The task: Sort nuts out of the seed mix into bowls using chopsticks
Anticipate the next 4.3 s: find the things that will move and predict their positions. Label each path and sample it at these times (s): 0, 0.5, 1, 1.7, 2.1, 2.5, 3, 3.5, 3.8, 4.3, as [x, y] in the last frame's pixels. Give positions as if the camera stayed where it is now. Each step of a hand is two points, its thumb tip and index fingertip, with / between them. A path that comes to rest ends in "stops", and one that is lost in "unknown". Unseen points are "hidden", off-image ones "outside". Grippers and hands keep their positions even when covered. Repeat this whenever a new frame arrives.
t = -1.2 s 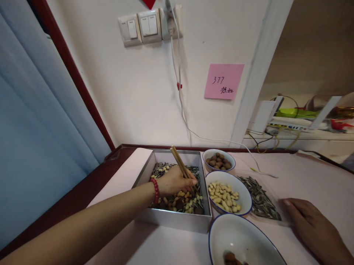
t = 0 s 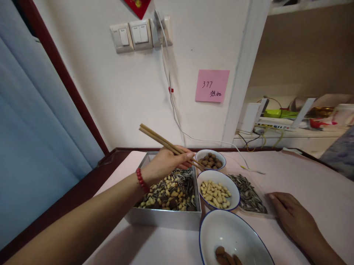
pair of wooden chopsticks: [171, 147] [173, 174] [175, 174] [168, 163] [178, 166] [179, 169] [172, 163] [177, 146] [189, 149] [160, 156]
pale peanut: hidden hidden hidden hidden hidden hidden [188, 187] [204, 171] hidden hidden
left hand: [195, 154]/[194, 157] [186, 192]/[187, 192] [184, 183]/[187, 185] [181, 172]/[181, 174] [191, 177]/[188, 179] [190, 178]/[188, 180] [187, 172]/[184, 174] [199, 153]/[195, 158] [207, 155]/[207, 159] [179, 162]/[174, 165]

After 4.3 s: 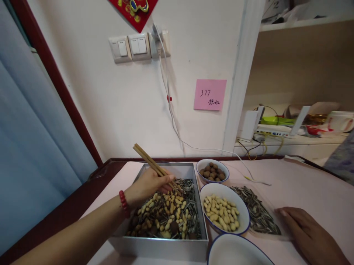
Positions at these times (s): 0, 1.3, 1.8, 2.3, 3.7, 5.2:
pair of wooden chopsticks: [159, 169] [159, 173] [185, 160] [158, 157] [163, 178] [169, 184]
pale peanut: hidden [181, 194] [216, 186] hidden hidden hidden
left hand: [180, 176]/[175, 179] [177, 177]/[173, 181] [204, 165]/[202, 169] [188, 166]/[184, 169] [180, 187]/[176, 190] [185, 197]/[185, 199]

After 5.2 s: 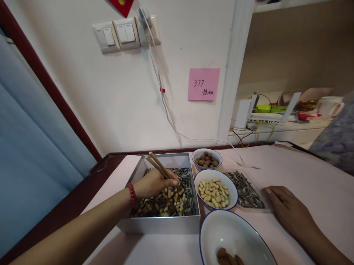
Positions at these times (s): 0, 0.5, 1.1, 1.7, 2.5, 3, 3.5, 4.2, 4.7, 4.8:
pair of wooden chopsticks: [165, 173] [166, 176] [159, 165] [180, 152] [168, 176] [170, 180] [152, 159] [156, 156] [169, 184] [169, 184]
left hand: [181, 183]/[180, 185] [180, 188]/[182, 190] [177, 174]/[174, 176] [202, 157]/[200, 159] [183, 189]/[182, 188] [183, 188]/[184, 189] [177, 166]/[175, 168] [182, 164]/[180, 166] [182, 195]/[185, 196] [182, 195]/[185, 197]

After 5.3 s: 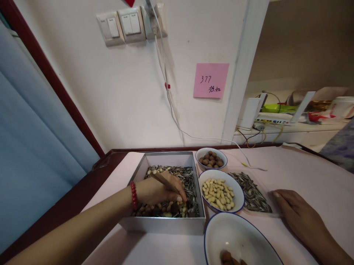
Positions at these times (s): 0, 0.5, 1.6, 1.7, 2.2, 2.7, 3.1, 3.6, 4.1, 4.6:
pair of wooden chopsticks: [169, 186] [166, 194] [162, 195] [161, 195] [164, 198] [160, 189] [161, 192] [176, 182] [177, 175] [177, 178]
left hand: [186, 200]/[188, 205] [186, 207]/[189, 212] [186, 205]/[189, 208] [186, 207]/[189, 209] [186, 207]/[190, 210] [184, 200]/[188, 204] [184, 205]/[188, 208] [188, 192]/[192, 192] [191, 187]/[187, 191] [189, 189]/[188, 191]

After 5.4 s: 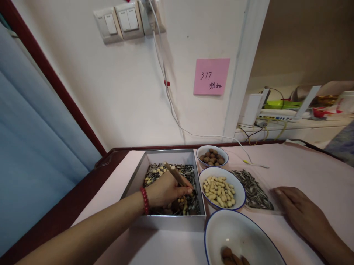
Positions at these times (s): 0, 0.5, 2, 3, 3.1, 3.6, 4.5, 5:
pair of wooden chopsticks: [179, 180] [163, 160] [158, 173] [146, 161] [144, 153] [172, 146] [172, 181] [168, 170]
pale peanut: hidden hidden hidden [173, 181] [178, 175] hidden hidden hidden
left hand: [192, 191]/[193, 192] [185, 171]/[182, 175] [172, 186]/[174, 186] [169, 173]/[170, 173] [171, 165]/[171, 165] [201, 156]/[201, 155] [182, 193]/[187, 194] [183, 186]/[181, 187]

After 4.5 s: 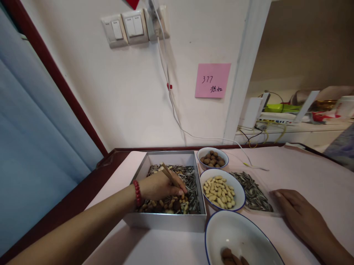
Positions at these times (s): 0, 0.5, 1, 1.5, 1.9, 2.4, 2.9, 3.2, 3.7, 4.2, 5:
pair of wooden chopsticks: [173, 181] [169, 171] [169, 172] [161, 152] [174, 152] [166, 174] [167, 171] [173, 182] [158, 166] [165, 172] [164, 178]
left hand: [183, 193]/[188, 194] [184, 186]/[182, 187] [186, 187]/[181, 188] [186, 160]/[183, 162] [200, 159]/[198, 160] [183, 190]/[183, 190] [186, 187]/[185, 190] [188, 201]/[186, 202] [178, 179]/[178, 182] [183, 185]/[181, 188] [181, 188]/[182, 188]

